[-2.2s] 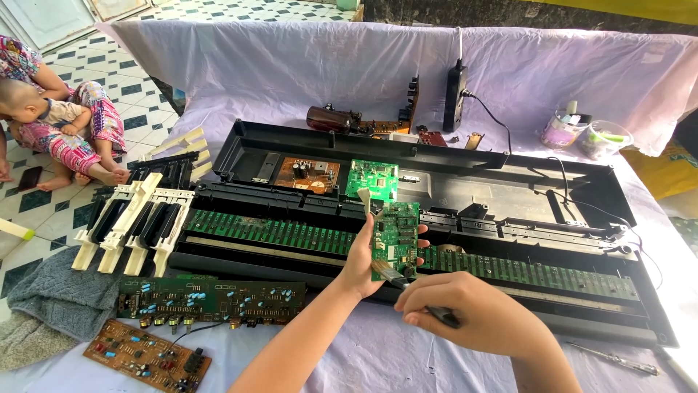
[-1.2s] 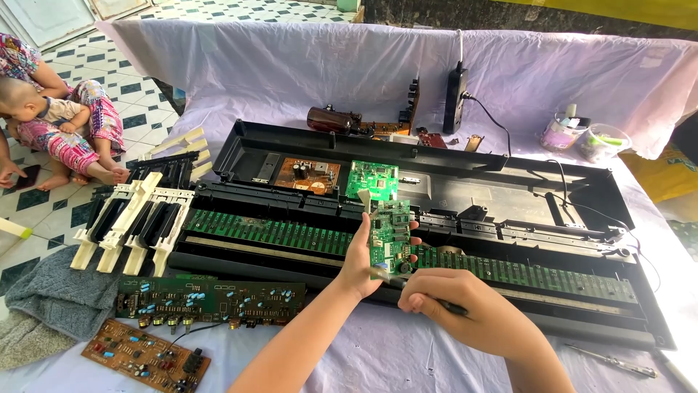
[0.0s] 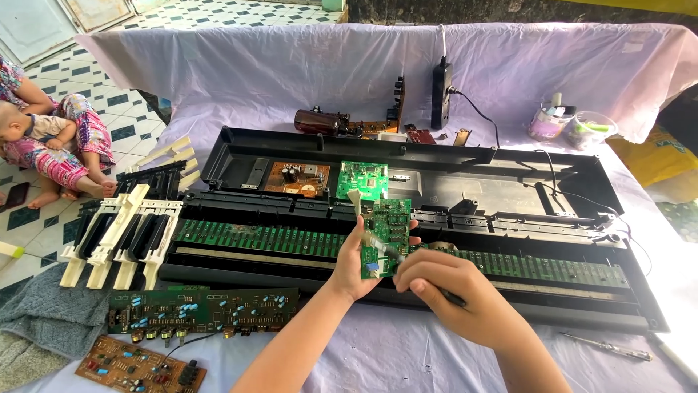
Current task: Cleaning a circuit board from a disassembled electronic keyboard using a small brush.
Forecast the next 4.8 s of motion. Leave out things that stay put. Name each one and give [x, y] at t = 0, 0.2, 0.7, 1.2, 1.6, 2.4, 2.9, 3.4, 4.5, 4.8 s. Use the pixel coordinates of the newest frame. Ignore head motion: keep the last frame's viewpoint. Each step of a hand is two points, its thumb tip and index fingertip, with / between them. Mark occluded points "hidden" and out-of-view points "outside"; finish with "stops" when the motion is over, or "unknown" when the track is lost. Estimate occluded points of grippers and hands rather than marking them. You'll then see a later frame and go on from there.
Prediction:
small green circuit board with blue connector: [386, 238] [388, 240] [388, 240] [388, 244] [391, 245] [391, 246] [392, 245] [390, 244] [391, 246] [394, 288]
small black-handled paintbrush: [414, 269] [412, 274] [415, 270] [422, 253] [424, 254] [443, 242] [436, 250] [431, 251] [458, 236] [481, 235]
left hand: [360, 216]/[405, 214] [364, 216]/[411, 221] [361, 216]/[410, 219] [362, 216]/[409, 221] [367, 219]/[413, 223] [370, 221]/[413, 222] [370, 221]/[403, 227] [367, 217]/[410, 221] [366, 219]/[415, 220] [369, 252]/[424, 262]
right hand: [413, 281]/[401, 292] [406, 289]/[401, 299] [409, 280]/[401, 289] [418, 271]/[405, 278] [426, 267]/[419, 283] [441, 256]/[421, 262] [425, 270]/[412, 271] [434, 259]/[425, 264] [455, 238]/[443, 241] [502, 244]/[477, 231]

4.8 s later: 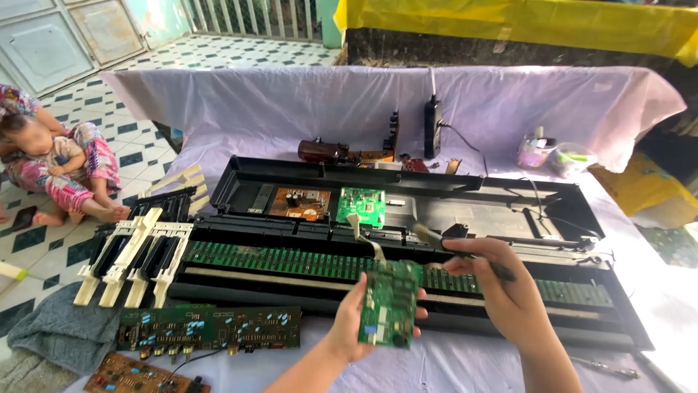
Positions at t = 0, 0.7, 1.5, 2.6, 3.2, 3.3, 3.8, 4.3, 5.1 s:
small green circuit board with blue connector: [389, 303] [384, 331] [372, 328] stops
small black-handled paintbrush: [461, 251] [449, 307] [431, 314] [433, 315] [431, 312] [431, 312] [433, 312] [431, 313] [424, 318]
left hand: [366, 271]/[416, 278] [361, 298]/[392, 291] [345, 296]/[377, 283] [346, 296]/[377, 282] [346, 292]/[377, 280] [346, 293]/[377, 280] [345, 293]/[376, 279] [343, 294]/[370, 277] [344, 303]/[369, 281]
right hand: [480, 258]/[458, 248] [482, 303]/[463, 305] [458, 319]/[438, 323] [457, 316]/[444, 317] [454, 312]/[439, 316] [454, 314]/[440, 316] [460, 310]/[443, 314] [458, 311]/[440, 314] [450, 329]/[435, 329]

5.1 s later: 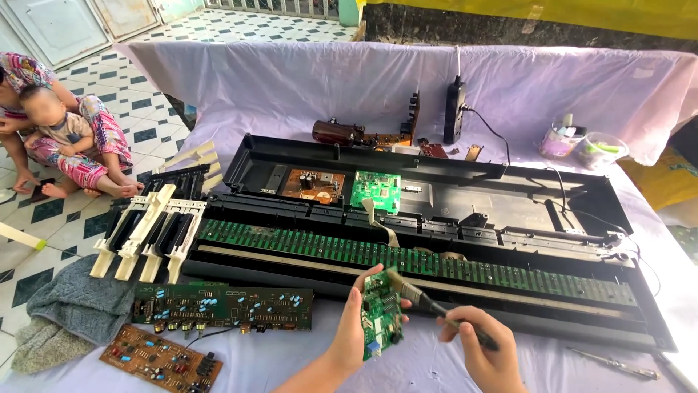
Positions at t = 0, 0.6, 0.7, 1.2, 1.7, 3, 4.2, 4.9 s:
small black-handled paintbrush: [438, 309] [426, 313] [427, 313] [432, 328] [430, 333] [430, 331] [449, 329] [432, 326]
left hand: [357, 288]/[383, 268] [348, 278]/[374, 261] [347, 277]/[373, 260] [349, 277]/[376, 263] [343, 274]/[369, 258] [345, 274]/[372, 260] stops
right hand: [465, 322]/[449, 320] [430, 338]/[425, 316] [433, 336]/[426, 316] [437, 350]/[425, 346] [435, 347]/[424, 338] [434, 344]/[424, 343] [455, 326]/[445, 322] [436, 343]/[423, 340]

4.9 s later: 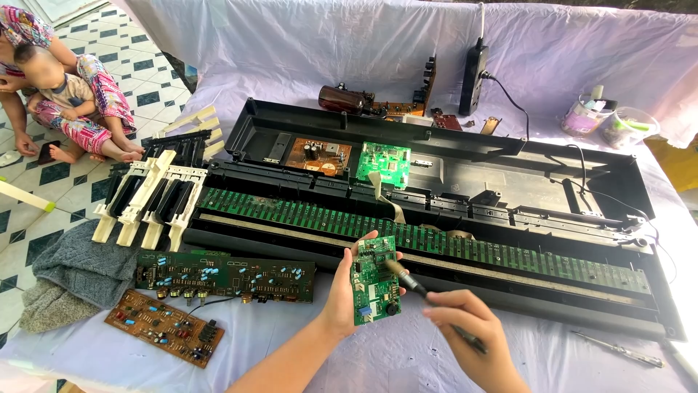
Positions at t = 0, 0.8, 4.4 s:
small green circuit board with blue connector: [376, 279] [378, 281] [437, 257]
small black-handled paintbrush: [434, 302] [428, 308] [503, 292]
left hand: [349, 248]/[378, 235] [352, 251]/[380, 235] [198, 232]/[257, 220]
right hand: [437, 319]/[424, 316] [442, 325]/[422, 318] [479, 266]/[472, 287]

